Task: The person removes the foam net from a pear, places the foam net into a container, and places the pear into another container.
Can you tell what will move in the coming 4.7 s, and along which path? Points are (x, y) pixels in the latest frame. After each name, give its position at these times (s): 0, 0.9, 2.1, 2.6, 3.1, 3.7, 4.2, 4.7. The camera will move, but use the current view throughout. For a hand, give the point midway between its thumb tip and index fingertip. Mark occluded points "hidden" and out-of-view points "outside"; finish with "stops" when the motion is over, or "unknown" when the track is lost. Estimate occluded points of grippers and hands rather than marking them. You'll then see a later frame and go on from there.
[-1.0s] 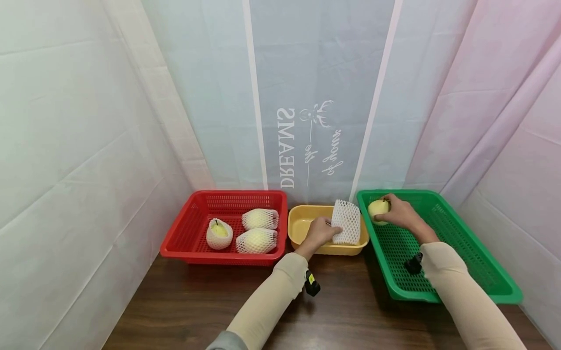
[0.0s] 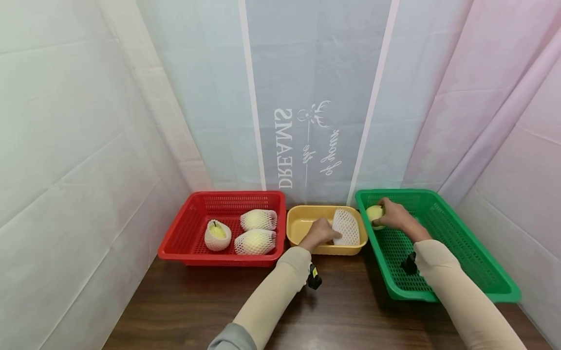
left hand: (343, 239) (339, 240) (333, 229) (333, 221) (332, 219) (326, 222) (316, 223) (303, 222)
right hand: (382, 215) (383, 217) (384, 206) (377, 203) (365, 208) (352, 212) (335, 217) (319, 222)

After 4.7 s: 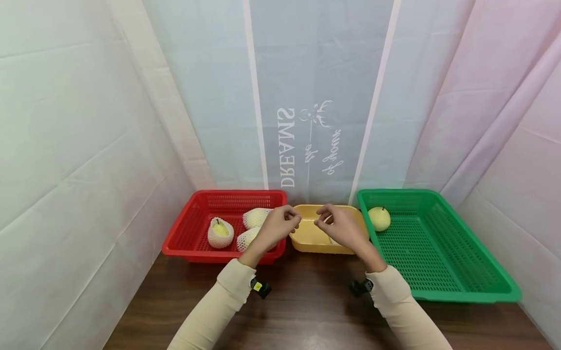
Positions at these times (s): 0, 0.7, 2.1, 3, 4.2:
left hand: (304, 220) (286, 215) (243, 212) (233, 225) (232, 233)
right hand: (321, 220) (303, 221) (295, 218) (293, 216) (287, 218)

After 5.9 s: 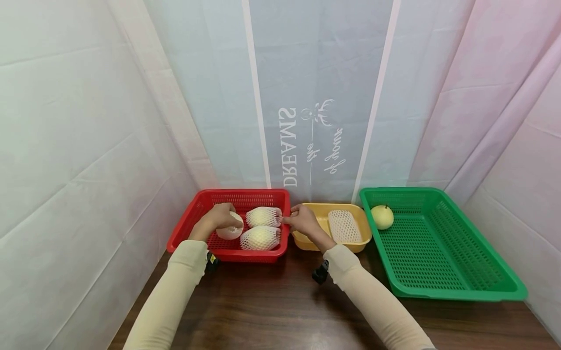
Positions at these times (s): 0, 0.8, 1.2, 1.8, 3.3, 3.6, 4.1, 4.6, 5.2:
yellow pear: (230, 225) (237, 223) (241, 222) (250, 221) (265, 223) (267, 222) (269, 222) (274, 220) (278, 219)
white foam net: (230, 230) (237, 229) (241, 228) (250, 227) (267, 227) (268, 226) (271, 226) (276, 224) (279, 224)
left hand: (242, 224) (251, 222) (255, 221) (264, 218) (280, 220) (282, 221) (280, 221) (283, 216) (289, 218)
right hand: (289, 218) (289, 218) (289, 218) (290, 221) (276, 227) (276, 225) (278, 225) (283, 224) (288, 222)

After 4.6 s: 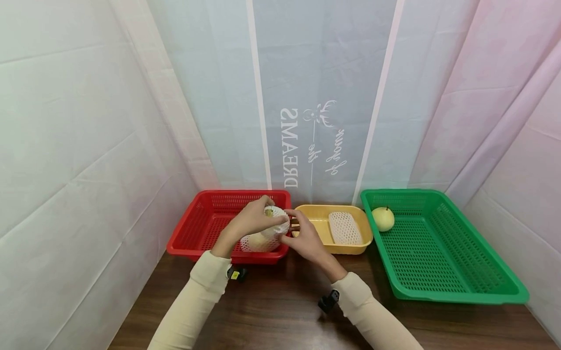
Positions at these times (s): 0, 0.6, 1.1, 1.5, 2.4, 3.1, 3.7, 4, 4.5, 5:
yellow pear: (275, 221) (280, 219) (285, 220) (289, 218) (300, 218) (305, 221) (307, 225) (309, 231) (313, 240) (316, 250)
white foam net: (277, 225) (281, 224) (283, 226) (287, 224) (298, 224) (303, 227) (305, 231) (307, 237) (310, 245) (313, 255)
left hand: (284, 216) (290, 219) (291, 223) (292, 221) (301, 221) (305, 225) (307, 229) (309, 233) (315, 242) (319, 252)
right hand: (284, 225) (289, 223) (296, 224) (298, 223) (310, 223) (317, 227) (320, 232) (321, 236) (324, 246) (324, 257)

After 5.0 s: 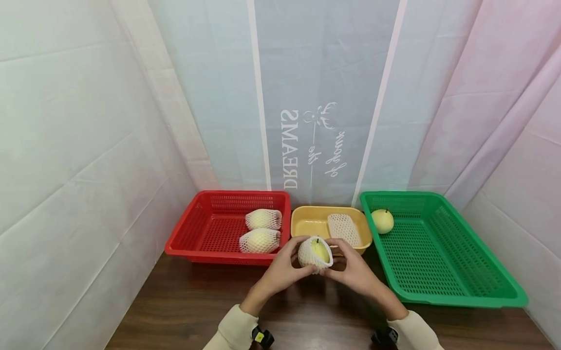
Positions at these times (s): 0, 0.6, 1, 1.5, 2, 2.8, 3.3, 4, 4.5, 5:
yellow pear: (316, 253) (315, 264) (313, 270) stops
white foam net: (313, 258) (312, 269) (311, 275) stops
left hand: (319, 255) (319, 266) (317, 271) stops
right hand: (324, 260) (325, 270) (323, 275) (322, 277) (322, 270) (319, 268) (321, 263) (311, 269) (319, 266) (316, 269)

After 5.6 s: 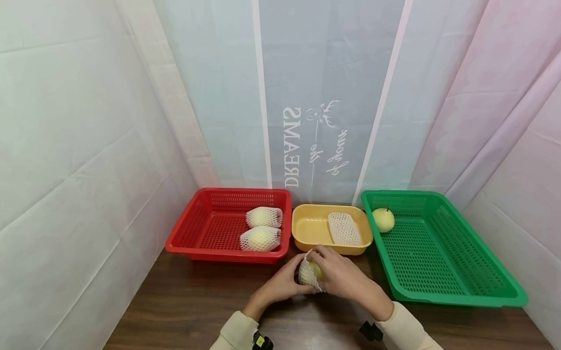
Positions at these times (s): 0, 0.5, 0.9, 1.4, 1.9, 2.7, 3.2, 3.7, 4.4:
yellow pear: (312, 272) (312, 274) (312, 274) (312, 275) (313, 273) (315, 268) (316, 266) (317, 264) (318, 261)
left hand: (319, 274) (315, 277) (316, 278) (315, 278) (315, 277) (310, 276) stops

